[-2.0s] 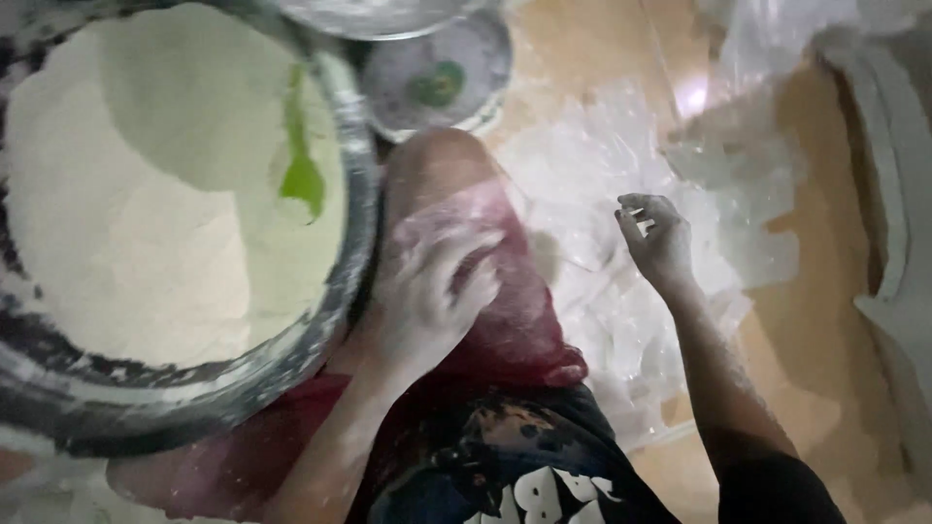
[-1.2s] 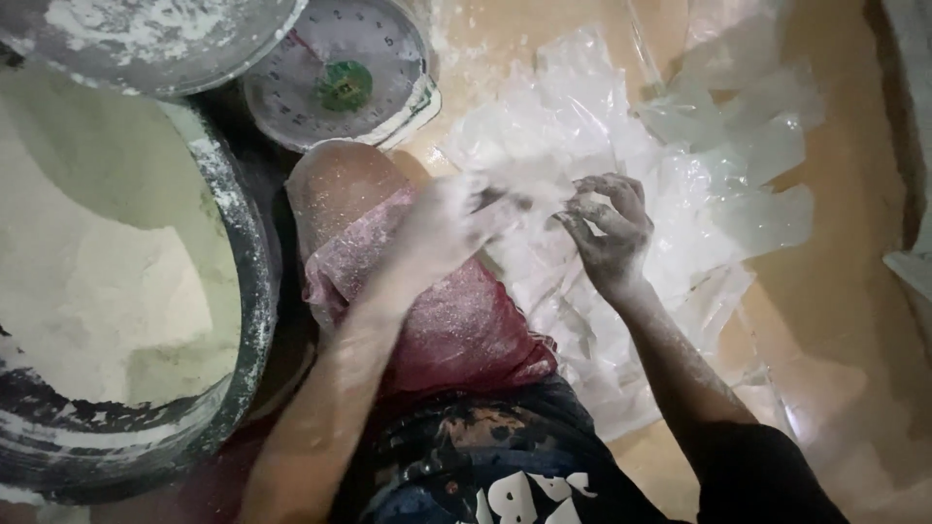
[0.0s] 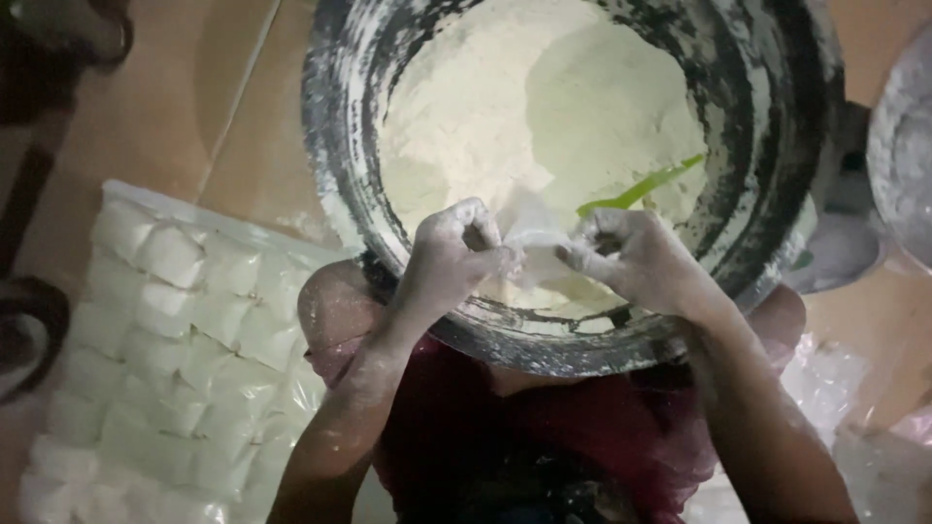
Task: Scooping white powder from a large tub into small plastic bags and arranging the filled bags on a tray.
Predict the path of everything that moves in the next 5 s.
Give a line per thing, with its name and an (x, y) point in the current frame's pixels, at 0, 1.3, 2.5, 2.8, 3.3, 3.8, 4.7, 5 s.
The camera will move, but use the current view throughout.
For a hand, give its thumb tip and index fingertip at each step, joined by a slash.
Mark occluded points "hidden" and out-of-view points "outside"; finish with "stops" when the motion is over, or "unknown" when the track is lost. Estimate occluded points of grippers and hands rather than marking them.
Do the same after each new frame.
green plastic scoop: (631, 194) (535, 255) (594, 225) (614, 215) (634, 245) (653, 271) (602, 222) (562, 241)
small clear plastic bag: (533, 245) (506, 195) (530, 216) (534, 220) (535, 225) (546, 245) (534, 215) (539, 218)
left hand: (521, 253)/(495, 245) (472, 181)/(480, 179) (504, 207)/(533, 210) (522, 218)/(524, 224) (513, 207)/(518, 195) (515, 220)/(518, 207) (508, 226)/(510, 228) (521, 218)/(522, 235)
right hand: (563, 255)/(580, 258) (538, 264)/(546, 261) (557, 227)/(553, 240) (695, 222)/(694, 241) (590, 252)/(587, 258) (683, 277)/(667, 244) (615, 235)/(616, 219) (577, 251)/(577, 248)

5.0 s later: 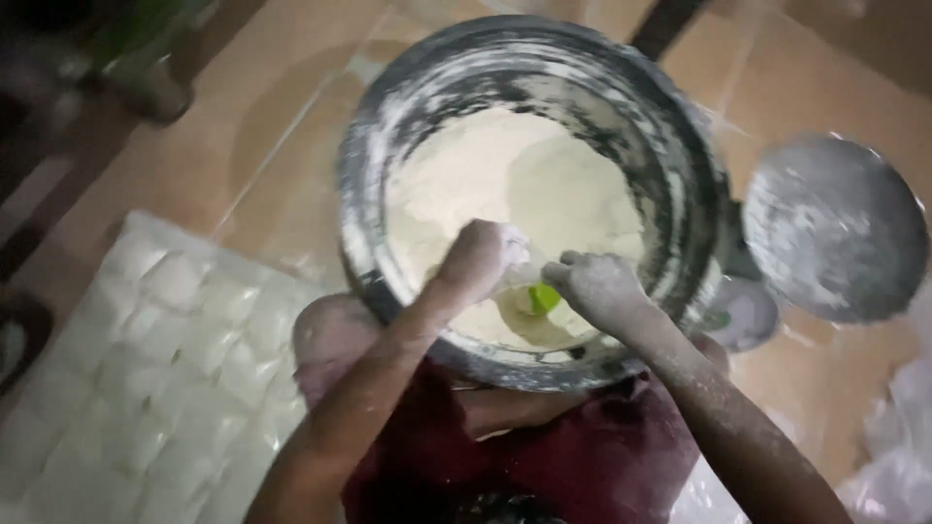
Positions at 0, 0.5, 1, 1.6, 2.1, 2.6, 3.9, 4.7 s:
green plastic scoop: (543, 297) (543, 297) (543, 297) (543, 297) (556, 304) (534, 294) outside hidden
small clear plastic bag: (530, 265) (772, 215) (821, 244) (810, 245) (810, 245) (810, 245) (810, 245) (799, 241)
left hand: (519, 251)/(518, 266) (865, 154)/(828, 168) (918, 196)/(895, 209) (636, 209)/(627, 186) (470, 232)/(468, 222) (478, 232)/(480, 217) (897, 130)/(887, 95) (859, 212)/(877, 180)
right hand: (561, 283)/(562, 283) outside/(922, 225) outside (739, 282)/(741, 263) (577, 288)/(574, 282) (558, 291)/(568, 292) outside (864, 250)/(901, 222)

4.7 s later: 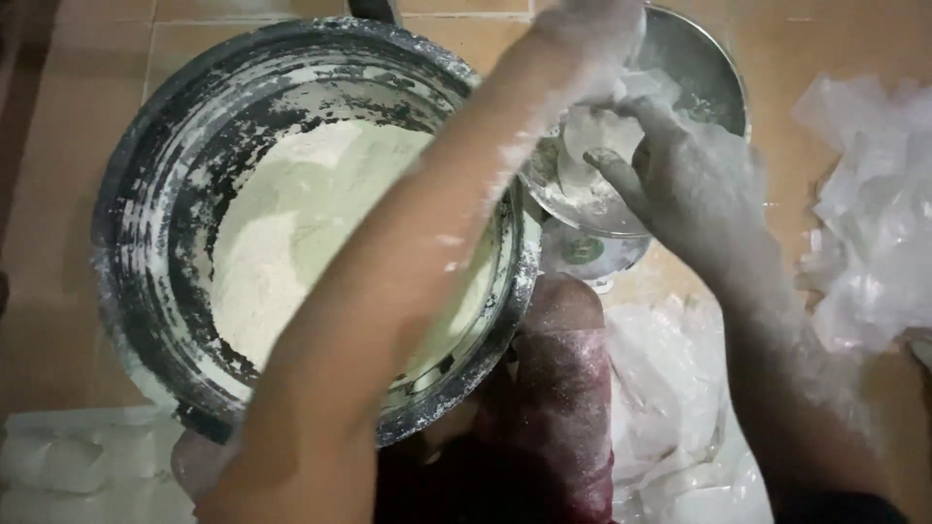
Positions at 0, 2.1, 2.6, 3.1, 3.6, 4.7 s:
small clear plastic bag: (600, 143) outside hidden hidden hidden hidden
small clear plastic bag: hidden hidden hidden hidden (692, 312) (526, 332)
left hand: (616, 100)/(615, 58) outside outside (521, 407)/(520, 368) (685, 298)/(686, 289) (499, 355)/(493, 332)
right hand: (601, 156)/(620, 111) outside outside (649, 382)/(649, 376) (662, 337)/(686, 323) (565, 297)/(564, 286)

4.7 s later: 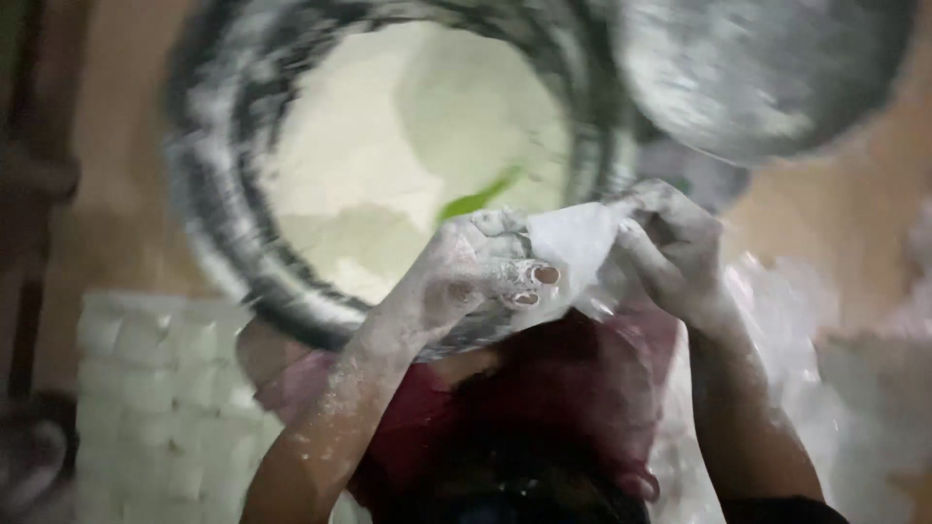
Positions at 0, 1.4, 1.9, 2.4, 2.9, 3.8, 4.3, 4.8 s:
green plastic scoop: (475, 199) (470, 224) (489, 184) (483, 220) (560, 206) (451, 229) (477, 205) (472, 265)
small clear plastic bag: (571, 255) (367, 191) (353, 194) (369, 218) (365, 228) (402, 252) (404, 245) (387, 244)
left hand: (540, 273)/(534, 252) (354, 204)/(351, 200) (336, 194)/(330, 186) (347, 208)/(350, 200) (325, 212)/(329, 204) (397, 240)/(401, 236) (392, 237)/(399, 247) (378, 234)/(377, 249)
right hand: (617, 226)/(616, 215) (476, 200)/(483, 179) (500, 170)/(510, 169) (461, 223)/(468, 219) (582, 211)/(591, 192) (441, 244)/(451, 244) (486, 193)/(502, 204) (461, 262)/(474, 262)

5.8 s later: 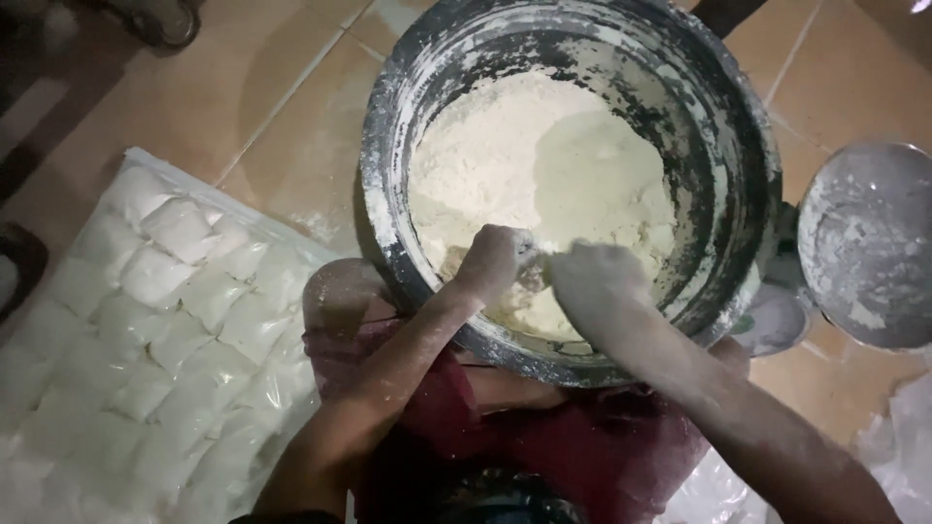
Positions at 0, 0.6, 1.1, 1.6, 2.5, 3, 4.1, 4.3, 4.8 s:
green plastic scoop: (600, 290) (608, 269) (558, 293) (558, 293) (558, 293) (558, 293) (571, 267) (619, 258) outside
small clear plastic bag: (533, 265) (539, 253) (526, 261) (676, 255) (863, 259) (853, 244) stops
left hand: (541, 255)/(522, 271) (527, 246)/(527, 247) (523, 235)/(521, 242) (702, 183)/(693, 182) (919, 207)/outside outside (515, 195)/(523, 178) (555, 190)/(561, 170) (922, 158)/outside
right hand: (568, 281)/(567, 292) (684, 256)/(681, 276) (570, 271)/(568, 273) (804, 282)/(795, 285) outside outside (610, 270)/(612, 262) (670, 282)/(679, 271) outside

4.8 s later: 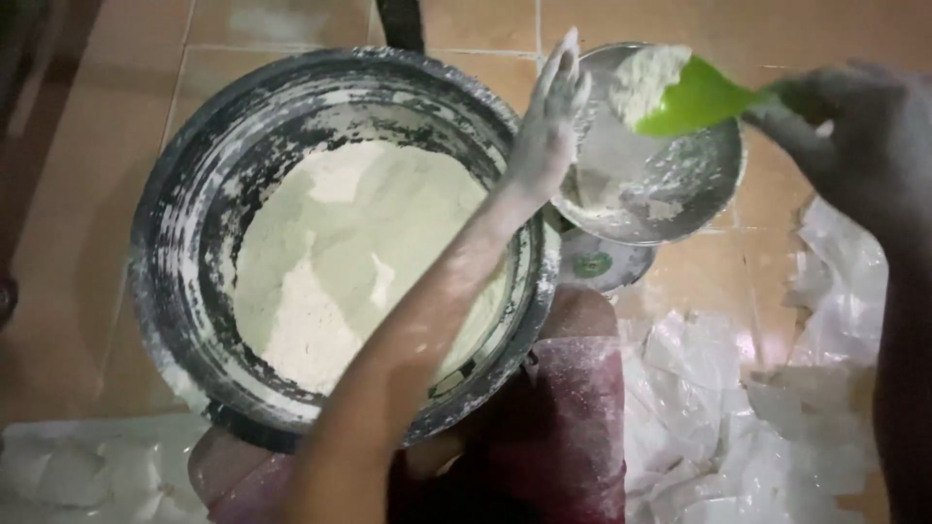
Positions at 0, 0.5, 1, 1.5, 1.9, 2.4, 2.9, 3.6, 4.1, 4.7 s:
green plastic scoop: (692, 96) (692, 83) (431, 324) stops
small clear plastic bag: (612, 157) (612, 157) (612, 157) (631, 155) (540, 143) (338, 290) (215, 497) outside outside hidden
left hand: (580, 84)/(576, 38) (598, 43)/(604, 15) (631, 71)/(643, 41) (627, 114)/(617, 98) (499, 87)/(508, 107) (313, 332)/(328, 305) outside/(202, 476) outside outside outside
right hand: (764, 113)/(783, 101) (775, 92)/(801, 78) (484, 315)/(495, 291) (628, 178)/(652, 153) (572, 137)/(591, 137) (329, 336)/(322, 313) outside outside outside (415, 506)/(393, 495)

